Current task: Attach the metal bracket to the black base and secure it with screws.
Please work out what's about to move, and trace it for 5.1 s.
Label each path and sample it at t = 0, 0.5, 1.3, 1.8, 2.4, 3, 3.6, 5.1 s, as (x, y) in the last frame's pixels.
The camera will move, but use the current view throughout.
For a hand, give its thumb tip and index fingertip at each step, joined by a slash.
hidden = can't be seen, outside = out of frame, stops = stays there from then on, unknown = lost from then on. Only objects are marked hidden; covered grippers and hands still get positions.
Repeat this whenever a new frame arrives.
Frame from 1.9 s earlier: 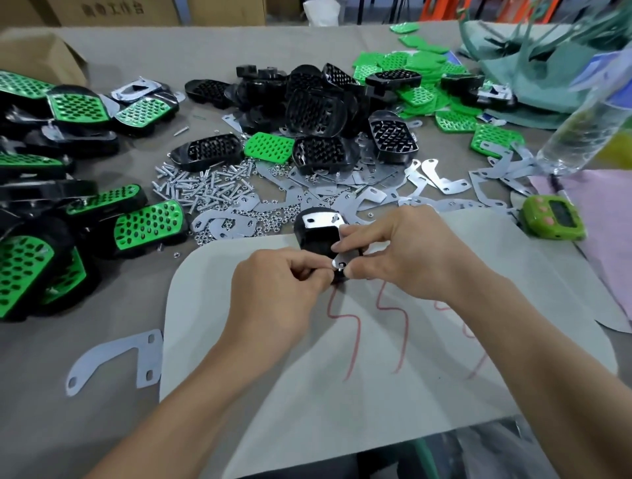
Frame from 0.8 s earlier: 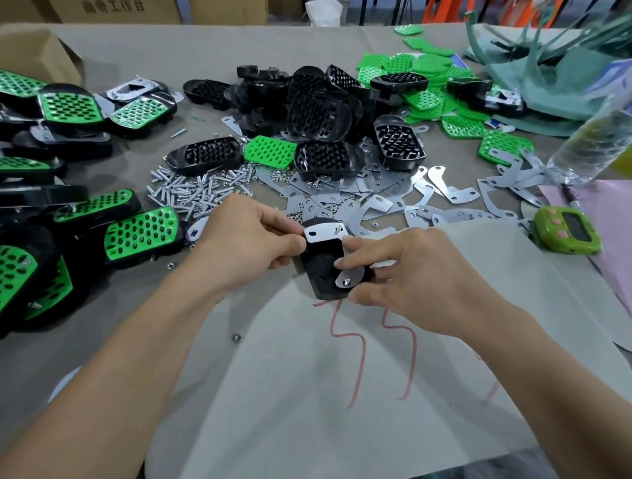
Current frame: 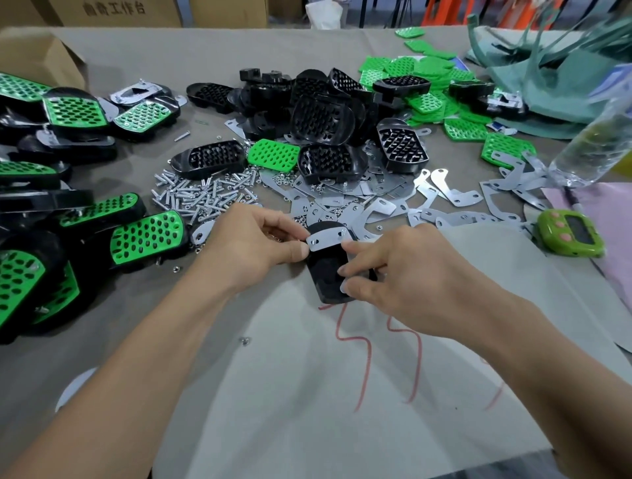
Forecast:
black plastic base: (332, 265) (333, 263) (350, 265) (348, 268) (348, 268) (348, 268) (348, 268) (337, 251)
L-shaped metal bracket: (345, 244) (350, 248) (365, 257) (365, 260) (365, 260) (365, 260) (365, 260) hidden
L-shaped metal bracket: hidden (398, 247) (405, 250) (412, 238) (383, 244) (314, 244) (350, 216) (328, 243)
left hand: (308, 254)/(308, 238) (318, 243)/(313, 232) (333, 238)/(334, 230) (310, 214)/(317, 205) (345, 219)/(346, 203) (301, 226)/(304, 229) (336, 222)/(343, 215) (334, 243)/(327, 232)
right hand: (347, 282)/(337, 275) (352, 287)/(341, 261) (413, 250)/(421, 248) (445, 254)/(442, 255) (377, 223)/(368, 245) (387, 232)/(376, 234) (347, 236)/(339, 237) (332, 244)/(324, 242)

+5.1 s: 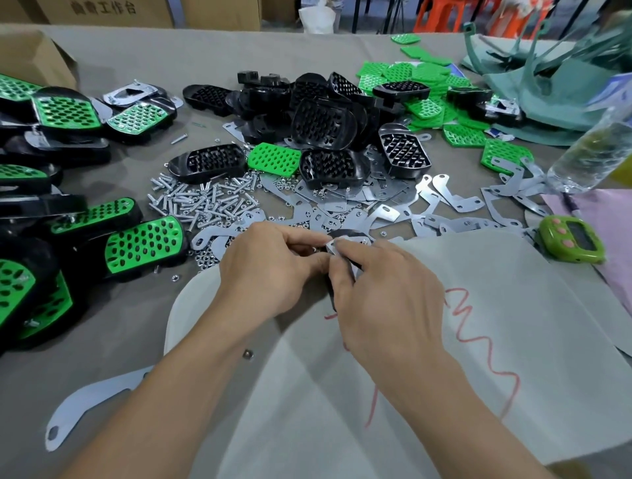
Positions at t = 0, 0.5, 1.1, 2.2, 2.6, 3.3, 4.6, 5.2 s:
black plastic base: (344, 259) (347, 261) (348, 271) (361, 284) stops
L-shaped metal bracket: hidden (358, 244) (358, 248) (376, 260) (382, 266) (383, 274) (382, 267) (382, 266)
L-shaped metal bracket: (334, 250) (335, 255) (338, 256) (361, 284) (354, 292) (353, 295) (354, 301) (353, 301)
left hand: (339, 250)/(331, 239) (338, 256)/(338, 232) (343, 258)/(330, 250) (353, 250)/(347, 240) (351, 253)/(347, 235) (347, 255)/(347, 241) (365, 261)/(342, 254) (363, 261)/(347, 254)
right hand: (338, 252)/(330, 249) (340, 275)/(337, 277) (346, 280)/(359, 290) (388, 304)/(375, 278) (369, 326)/(362, 299) (375, 318)/(376, 283) (371, 263)/(390, 268) (376, 266)/(389, 273)

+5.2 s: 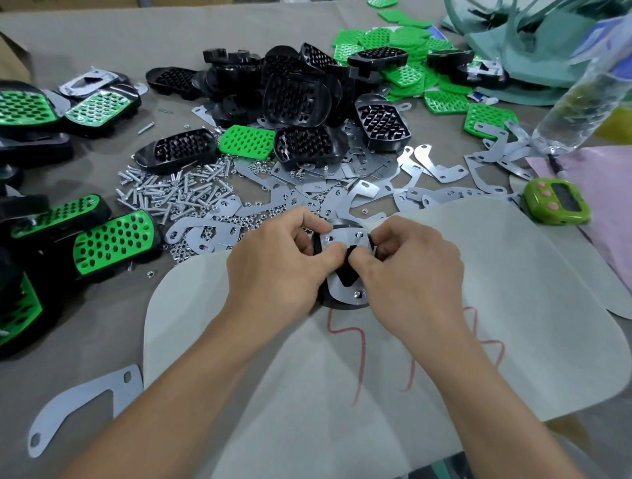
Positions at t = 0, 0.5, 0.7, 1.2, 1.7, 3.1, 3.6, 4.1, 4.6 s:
L-shaped metal bracket: (362, 244) (363, 244) (364, 249) (364, 250) (365, 251) (370, 266) (372, 273) (372, 281) (371, 261)
L-shaped metal bracket: (336, 282) (335, 281) (335, 281) (331, 273) (332, 269) (338, 284) stops
right hand: (357, 245)/(371, 251) (357, 244)/(368, 249) (340, 259)/(365, 257) (313, 267)/(362, 266) (315, 268)/(361, 267) (325, 224)/(328, 230) (329, 231)/(330, 241) (322, 222)/(346, 238) (353, 228)/(342, 242)

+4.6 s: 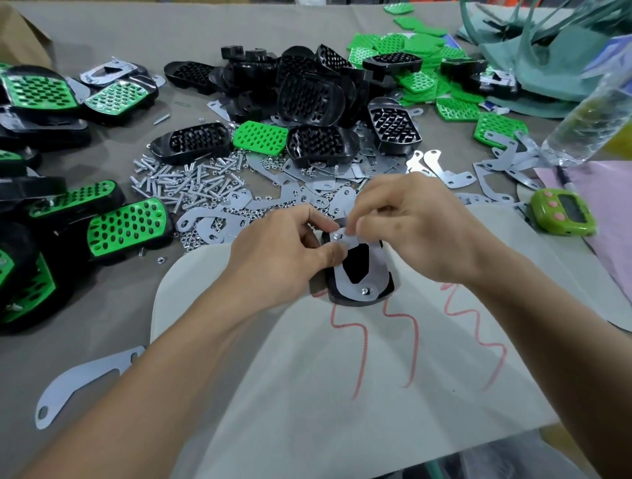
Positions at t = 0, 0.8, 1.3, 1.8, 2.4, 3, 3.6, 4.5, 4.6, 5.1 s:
left hand: (347, 242)/(328, 234) (345, 244)/(328, 235) (346, 246)/(326, 237) (347, 247)/(328, 238) (347, 247)/(328, 238) (348, 249)/(330, 240) (352, 249)/(330, 238) (365, 236)/(349, 231) stops
right hand: (361, 226)/(350, 238) (361, 197)/(345, 199) (324, 184)/(317, 184) (342, 202)/(320, 210) (328, 194)/(326, 192) (356, 189)/(337, 191) (323, 203)/(312, 209) (372, 238)/(372, 237) (372, 233)/(376, 234) (371, 197)/(404, 231)

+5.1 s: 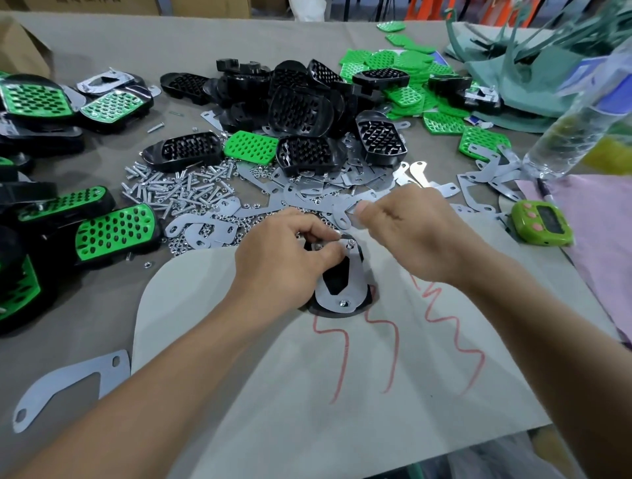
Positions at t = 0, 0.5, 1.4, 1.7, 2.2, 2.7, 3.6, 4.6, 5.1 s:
black plastic base: (340, 277) (340, 280) (341, 280) (340, 280) (341, 280) (341, 279) (340, 279) (292, 253) (284, 253)
L-shaped metal bracket: (357, 270) (357, 273) (358, 274) (359, 274) (358, 275) (358, 272) (357, 271) (307, 246) (302, 243)
L-shaped metal bracket: (324, 292) (324, 296) (324, 295) (325, 294) (325, 295) (325, 295) (324, 294) (282, 272) (270, 259)
small metal nut: (318, 246) (319, 247) (320, 248) (321, 248) (321, 248) (322, 247) (321, 247) (283, 237) (263, 231)
small metal nut: (351, 245) (350, 246) (351, 246) (352, 247) (350, 247) (354, 247) (353, 248) (311, 233) (289, 224)
left hand: (346, 243)/(336, 242) (348, 245)/(339, 240) (349, 245)/(337, 242) (348, 244)/(337, 241) (350, 244)/(337, 240) (348, 246)/(336, 242) (351, 243)/(340, 232) (281, 211)/(278, 211) (286, 280)/(288, 200)
right hand: (354, 206)/(386, 239) (357, 241)/(358, 251) (356, 243)/(372, 251) (367, 241)/(366, 249) (357, 245)/(356, 251) (359, 253)/(362, 244) (374, 270)/(374, 259) (318, 212)/(318, 209) (314, 243)/(314, 251)

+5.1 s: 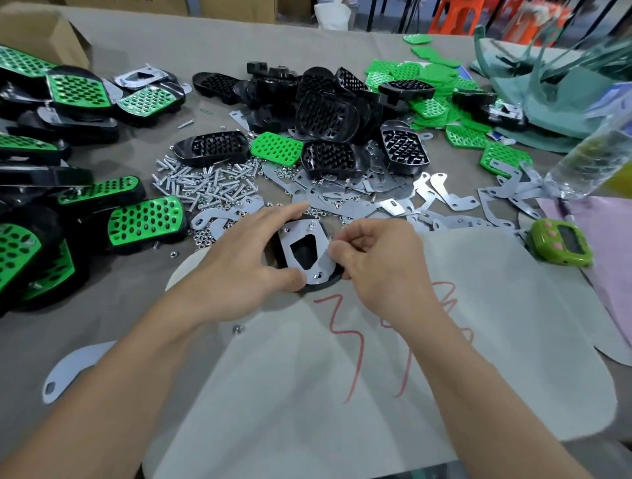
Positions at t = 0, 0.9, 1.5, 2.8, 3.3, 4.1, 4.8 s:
L-shaped metal bracket: (323, 244) (323, 242) (321, 238) (324, 245) (324, 246) (327, 263) (328, 267)
left hand: (306, 279)/(312, 202) (307, 280)/(319, 214) (305, 281)/(319, 216) (306, 283)/(320, 217) (305, 282)/(319, 218) (305, 283)/(306, 223) (307, 282)/(308, 221)
right hand: (334, 245)/(334, 253) (318, 261)/(318, 271) (316, 271)/(322, 281) (331, 290)/(318, 275) (322, 308)/(322, 282) (325, 218)/(310, 220) (323, 223)/(326, 219)

